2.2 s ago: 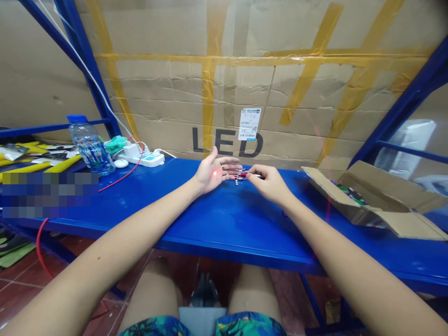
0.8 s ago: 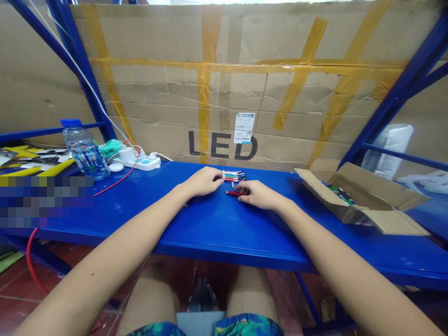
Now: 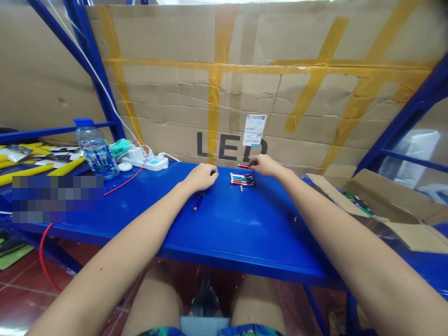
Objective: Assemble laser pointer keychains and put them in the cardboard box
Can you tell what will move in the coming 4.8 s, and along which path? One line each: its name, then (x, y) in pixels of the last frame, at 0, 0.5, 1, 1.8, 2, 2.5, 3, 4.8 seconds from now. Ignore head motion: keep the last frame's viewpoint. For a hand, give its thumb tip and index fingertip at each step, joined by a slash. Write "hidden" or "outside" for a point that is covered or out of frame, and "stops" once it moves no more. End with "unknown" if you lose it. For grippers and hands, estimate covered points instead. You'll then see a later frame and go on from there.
red laser pointer keychain: (245, 167) (246, 163) (237, 171) stops
blue-purple laser pointer: (199, 202) (199, 202) (199, 202) (199, 202) (199, 202) (197, 202) (218, 176) hidden
left hand: (215, 175)/(217, 180) (213, 173)/(214, 177) (209, 173)/(211, 177) (209, 173)/(211, 178) (209, 173)/(210, 177) (208, 202)/(202, 197) (223, 175)/(221, 163) (246, 193)/(247, 192)
right hand: (252, 168)/(247, 169) (253, 164)/(248, 163) (240, 172)/(240, 174) (242, 171)/(239, 172) (242, 171)/(238, 172) (253, 188)/(253, 192) (239, 191)/(240, 191) unknown

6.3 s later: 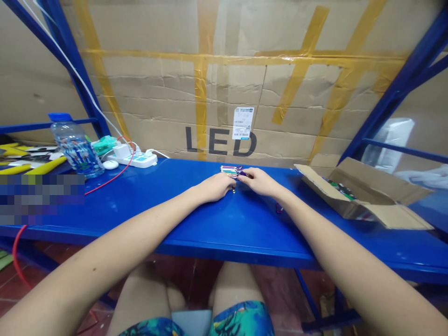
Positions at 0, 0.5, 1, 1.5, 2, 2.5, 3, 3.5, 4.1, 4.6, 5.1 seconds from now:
blue-purple laser pointer: (242, 173) (241, 180) (242, 181) (241, 180) (239, 178) (241, 177) (227, 178) (225, 176) (229, 178) (227, 176) (213, 165)
small silver button batteries: (234, 190) (234, 190) (234, 190) (234, 190) (234, 190) (234, 190) (234, 190) (237, 193) (234, 177) (234, 175) hidden
left hand: (230, 187)/(233, 193) (231, 184)/(231, 185) (238, 185)/(243, 183) (232, 190)/(237, 192) (234, 178)/(236, 179) (237, 181)/(240, 183) (233, 177)/(234, 176) (229, 177)/(230, 176) (232, 183)/(236, 182) (230, 180)/(232, 179) (214, 166)/(216, 163)
right hand: (237, 176)/(243, 182) (236, 188)/(233, 187) (235, 189)/(231, 188) (237, 188)/(231, 183) (237, 186)/(235, 186) (235, 185)/(234, 187) (235, 186)/(233, 184) (238, 191)/(238, 192) (237, 178)/(236, 180) (239, 176)/(236, 177) (220, 191)/(217, 193)

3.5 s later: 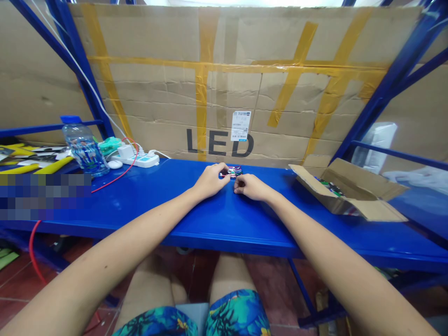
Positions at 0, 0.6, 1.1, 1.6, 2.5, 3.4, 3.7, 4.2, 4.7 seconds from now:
blue-purple laser pointer: (225, 175) (228, 176) (226, 174) (213, 165) (224, 174) (228, 177) stops
small silver end cap: hidden hidden hidden (219, 188) (232, 174) (235, 178) stops
small silver button batteries: (235, 190) (233, 175) (233, 173) hidden hidden hidden hidden hidden hidden
left hand: (228, 176)/(229, 175) (231, 181)/(234, 180) (230, 178)/(231, 178) (215, 165)/(217, 163) (231, 180)/(231, 177) (231, 177)/(234, 181) stops
right hand: (237, 189)/(236, 189) (236, 176)/(235, 178) (237, 175)/(234, 175) (220, 189)/(217, 190) (233, 176)/(232, 174) (235, 180)/(239, 188) (235, 182)/(240, 189) (236, 181)/(239, 188) (236, 181)/(235, 187)

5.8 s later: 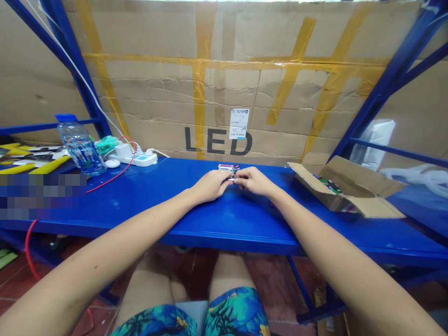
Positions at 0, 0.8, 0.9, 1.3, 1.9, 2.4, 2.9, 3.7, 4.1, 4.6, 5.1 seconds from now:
blue-purple laser pointer: (228, 180) (223, 173) (222, 174) (221, 175) (226, 178) (226, 177) (226, 175) (224, 174) (224, 172) (228, 174) (228, 177)
purple carabiner clip: (272, 203) (272, 203) (272, 203) (256, 192) (237, 184) (235, 181) (233, 173) (233, 172) (237, 171) (239, 178) hidden
left hand: (232, 182)/(232, 183) (231, 175)/(232, 175) (230, 175)/(232, 175) (228, 174)/(228, 177) (230, 181)/(233, 181) (229, 179)/(226, 182) (230, 179)/(229, 178) (227, 176)/(228, 176) (226, 175)/(226, 169) (226, 175)/(228, 173) (232, 180)/(233, 176)
right hand: (234, 181)/(240, 187) (251, 175)/(258, 179) (257, 186)/(269, 189) (260, 200)/(259, 196) (232, 183)/(233, 184) (231, 177)/(236, 182) (234, 175)/(233, 181) (233, 174)/(231, 180) (239, 168)/(237, 173) (234, 176)/(236, 180) (233, 179)/(238, 186)

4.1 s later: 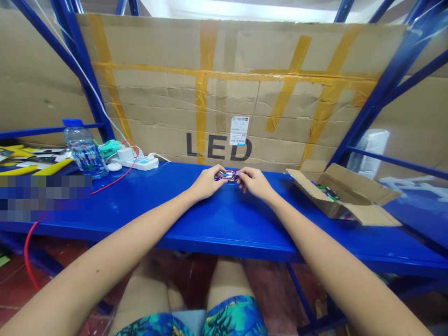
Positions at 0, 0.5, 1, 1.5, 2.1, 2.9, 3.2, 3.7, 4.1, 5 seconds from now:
blue-purple laser pointer: (224, 177) (228, 180) (228, 182) (228, 180) (229, 180) stops
left hand: (226, 180)/(227, 175) (227, 181)/(228, 178) (232, 185)/(233, 181) (203, 151)/(221, 165) (204, 154)/(224, 168) (206, 154)/(224, 169) (207, 155)/(224, 169) (206, 158)/(223, 172) (204, 158)/(222, 174) (205, 157)/(223, 176)
right hand: (239, 174)/(238, 179) (234, 182)/(236, 186) (233, 185)/(238, 191) (234, 176)/(239, 183) (233, 179)/(237, 185) stops

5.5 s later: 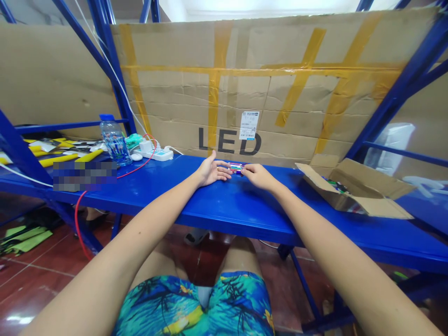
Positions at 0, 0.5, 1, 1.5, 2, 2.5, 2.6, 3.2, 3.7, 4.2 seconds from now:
blue-purple laser pointer: (239, 172) (238, 172) (239, 171) (245, 166) (251, 161) (236, 159) (235, 161) (235, 163) (233, 165) (229, 170)
left hand: (213, 149)/(231, 165) (212, 148)/(231, 164) (213, 148)/(231, 165) (219, 155)/(222, 165) (223, 163)/(222, 163) (225, 165)/(224, 165) (225, 165)/(225, 165) (225, 165)/(225, 166) (234, 171)/(232, 166) (232, 173)/(229, 173)
right hand: (241, 170)/(245, 177) (241, 171)/(244, 178) (242, 171)/(244, 178) (248, 166)/(246, 170) (252, 161)/(252, 163) (235, 161)/(234, 161) (235, 162)/(233, 163) (239, 162)/(235, 164) (238, 165)/(234, 165) (238, 171)/(233, 170)

